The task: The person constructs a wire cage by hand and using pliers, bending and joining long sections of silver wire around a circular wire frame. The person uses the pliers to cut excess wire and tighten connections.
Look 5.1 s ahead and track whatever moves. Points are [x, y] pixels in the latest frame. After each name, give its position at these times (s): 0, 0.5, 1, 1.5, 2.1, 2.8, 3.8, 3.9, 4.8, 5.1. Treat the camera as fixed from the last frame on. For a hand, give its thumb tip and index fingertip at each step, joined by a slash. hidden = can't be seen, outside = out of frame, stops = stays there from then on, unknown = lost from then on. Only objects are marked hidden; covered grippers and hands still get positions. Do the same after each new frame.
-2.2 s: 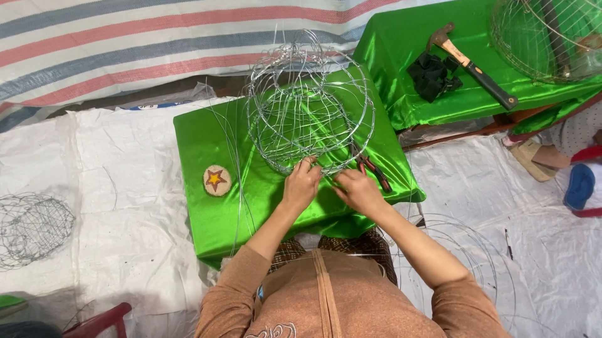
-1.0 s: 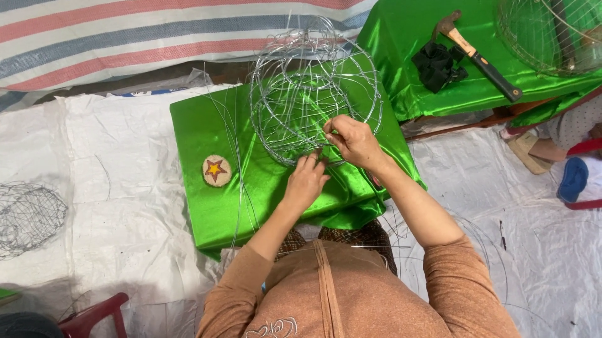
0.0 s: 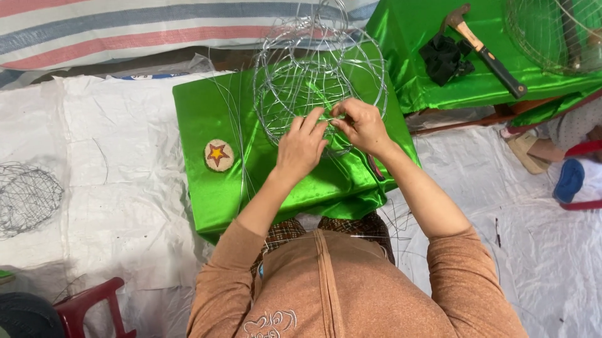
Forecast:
silver wire cage frame: [320, 86] [323, 83] [324, 81] [325, 83] [319, 85] [329, 89] [327, 96] [326, 96] [327, 97] [328, 90]
left hand: [325, 139]/[323, 123] [327, 140]/[325, 131] [326, 132]/[328, 130] [329, 136]/[327, 119] [330, 136]/[327, 112] [349, 160]/[340, 160] [330, 144]/[334, 122] [326, 145]/[330, 125] [336, 152]/[337, 135] [337, 160]/[340, 128]
right hand: [330, 121]/[335, 116] [325, 114]/[331, 112] [325, 114]/[333, 112] [322, 115]/[330, 113] [343, 88]/[331, 78] [327, 128]/[329, 118] [353, 151]/[352, 149] [348, 148]/[351, 144] [330, 143]/[330, 132] [339, 126]/[335, 133]

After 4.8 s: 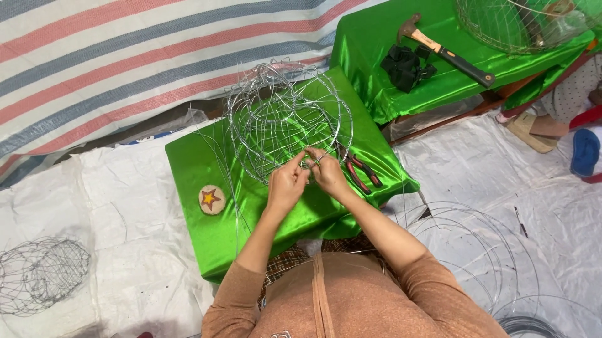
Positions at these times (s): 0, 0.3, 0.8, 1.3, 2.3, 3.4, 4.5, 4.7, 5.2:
silver wire cage frame: [289, 122] [288, 116] [288, 113] [289, 116] [285, 117] [284, 113] [277, 112] stops
left hand: [305, 171]/[304, 155] [311, 178]/[305, 148] [313, 176]/[308, 152] [318, 174]/[309, 156] [318, 165]/[316, 155] [305, 162]/[305, 154] [305, 161]/[308, 155] [305, 162]/[309, 155] [307, 168]/[305, 175]
right hand: [304, 162]/[303, 152] [306, 146]/[304, 153] [316, 142]/[312, 150] [324, 165]/[316, 155] [331, 188]/[319, 184] [321, 191]/[317, 178] [335, 164]/[331, 187] [330, 152]/[330, 179] [296, 111]/[306, 140]

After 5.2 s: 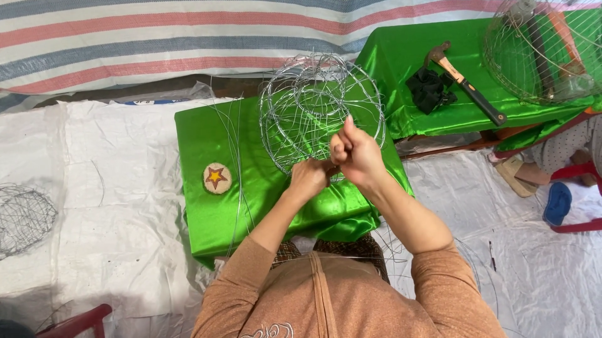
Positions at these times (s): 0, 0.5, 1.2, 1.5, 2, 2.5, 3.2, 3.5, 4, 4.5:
left hand: [334, 172]/[330, 179] [329, 171]/[327, 176] [330, 167]/[326, 175] [333, 162]/[334, 145] [313, 159]/[314, 153] [308, 181]/[310, 170] [330, 186]/[317, 167] [330, 184]/[318, 165] [322, 123]/[325, 110] [308, 113]/[314, 100]
right hand: [350, 116]/[352, 146] [357, 88]/[352, 114] [327, 138]/[325, 133] [347, 137]/[355, 115] [370, 184]/[372, 181] [332, 158]/[337, 157] [336, 147]/[341, 138] [332, 142]/[340, 130] [330, 142]/[338, 133] [328, 139]/[334, 140]

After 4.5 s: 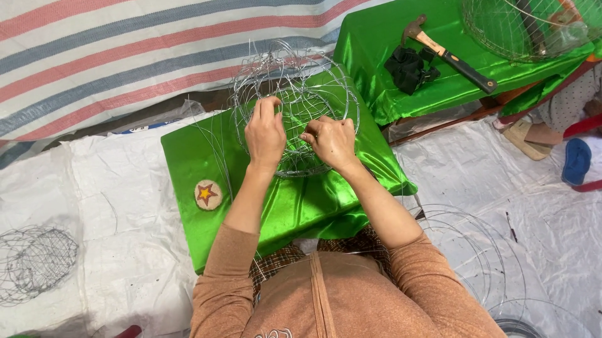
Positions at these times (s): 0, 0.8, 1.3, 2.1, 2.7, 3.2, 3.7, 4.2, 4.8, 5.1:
left hand: [275, 115]/[278, 101] [292, 118]/[286, 112] [291, 113]/[284, 105] [297, 120]/[302, 129] [297, 126]/[293, 129] [293, 124]/[288, 108] [292, 117]/[285, 100] [295, 118]/[289, 101] [292, 117]/[283, 106] [294, 119]/[286, 108]
right hand: [301, 137]/[308, 137] [302, 140]/[308, 144] [301, 137]/[311, 138] [288, 107]/[289, 95] [283, 109]/[285, 106] [294, 111]/[291, 108] [312, 131]/[306, 129] [314, 130]/[303, 129] [304, 136]/[305, 125] [302, 127]/[299, 129]

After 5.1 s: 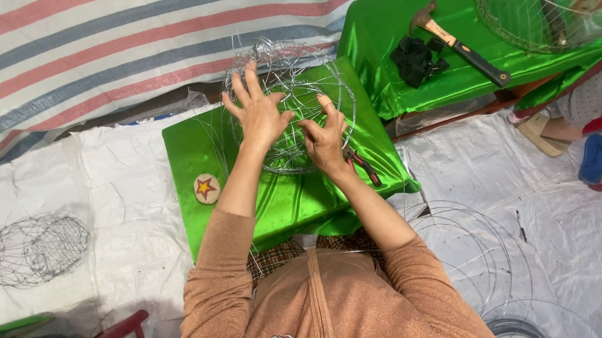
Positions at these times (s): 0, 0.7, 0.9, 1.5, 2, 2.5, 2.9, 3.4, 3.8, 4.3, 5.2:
silver wire cage frame: [291, 107] [287, 109] [288, 108] [298, 105] [297, 106] [298, 106] [291, 103] [290, 96] [292, 96] [289, 96] [282, 91]
red and black pliers: [359, 162] [359, 162] [359, 162] [357, 154] [366, 168] [342, 145] [317, 116] [318, 112] [319, 108] [314, 106] [318, 115]
left hand: [296, 114]/[287, 102] [294, 115]/[286, 108] [291, 111]/[283, 105] [301, 125]/[293, 103] [303, 122]/[294, 101] [300, 124]/[292, 103] [301, 117]/[293, 99] [306, 112]/[297, 100] [308, 111]/[296, 100] [304, 112]/[296, 93] [290, 108]/[288, 92]
right hand: [304, 122]/[301, 124] [302, 117]/[296, 116] [297, 114]/[297, 114] [359, 176]/[368, 170] [363, 194]/[374, 193] [358, 178]/[356, 170] [333, 149]/[338, 134] [323, 160]/[337, 140] [331, 144]/[337, 132] [334, 138]/[336, 122] [337, 137]/[326, 141]

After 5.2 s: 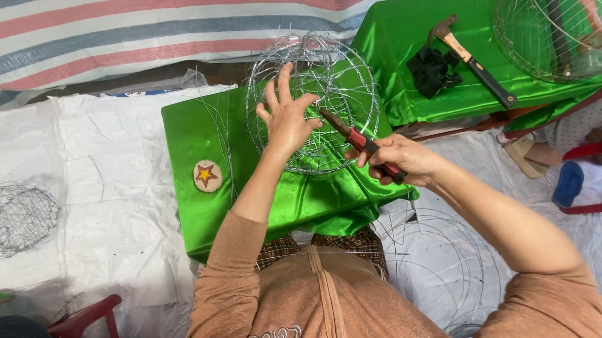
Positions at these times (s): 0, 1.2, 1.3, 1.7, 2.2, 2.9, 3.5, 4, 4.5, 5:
silver wire cage frame: [312, 103] [313, 109] [311, 109] [312, 109] [310, 111] [304, 110] [313, 110] [307, 113] [305, 113] [301, 111]
red and black pliers: [356, 139] [352, 117] [351, 115] [351, 111] [350, 112] [346, 123] [344, 115] [345, 111] [342, 111] [366, 122]
left hand: [318, 122]/[318, 105] [309, 122]/[319, 110] [310, 124]/[315, 110] [310, 124]/[315, 110] [313, 128]/[313, 112] [318, 112]/[312, 110] [304, 102]/[305, 106] [312, 106]/[309, 102] [309, 105]/[307, 106] [309, 102]/[308, 101]
right hand: [370, 162]/[357, 164] [365, 124]/[378, 114] [379, 115]/[385, 122] [376, 111]/[384, 111] [376, 130]/[378, 119] [371, 144]/[373, 133] [380, 138]/[373, 124] [378, 136]/[369, 122] [376, 127]/[365, 117] [378, 154]/[369, 135]

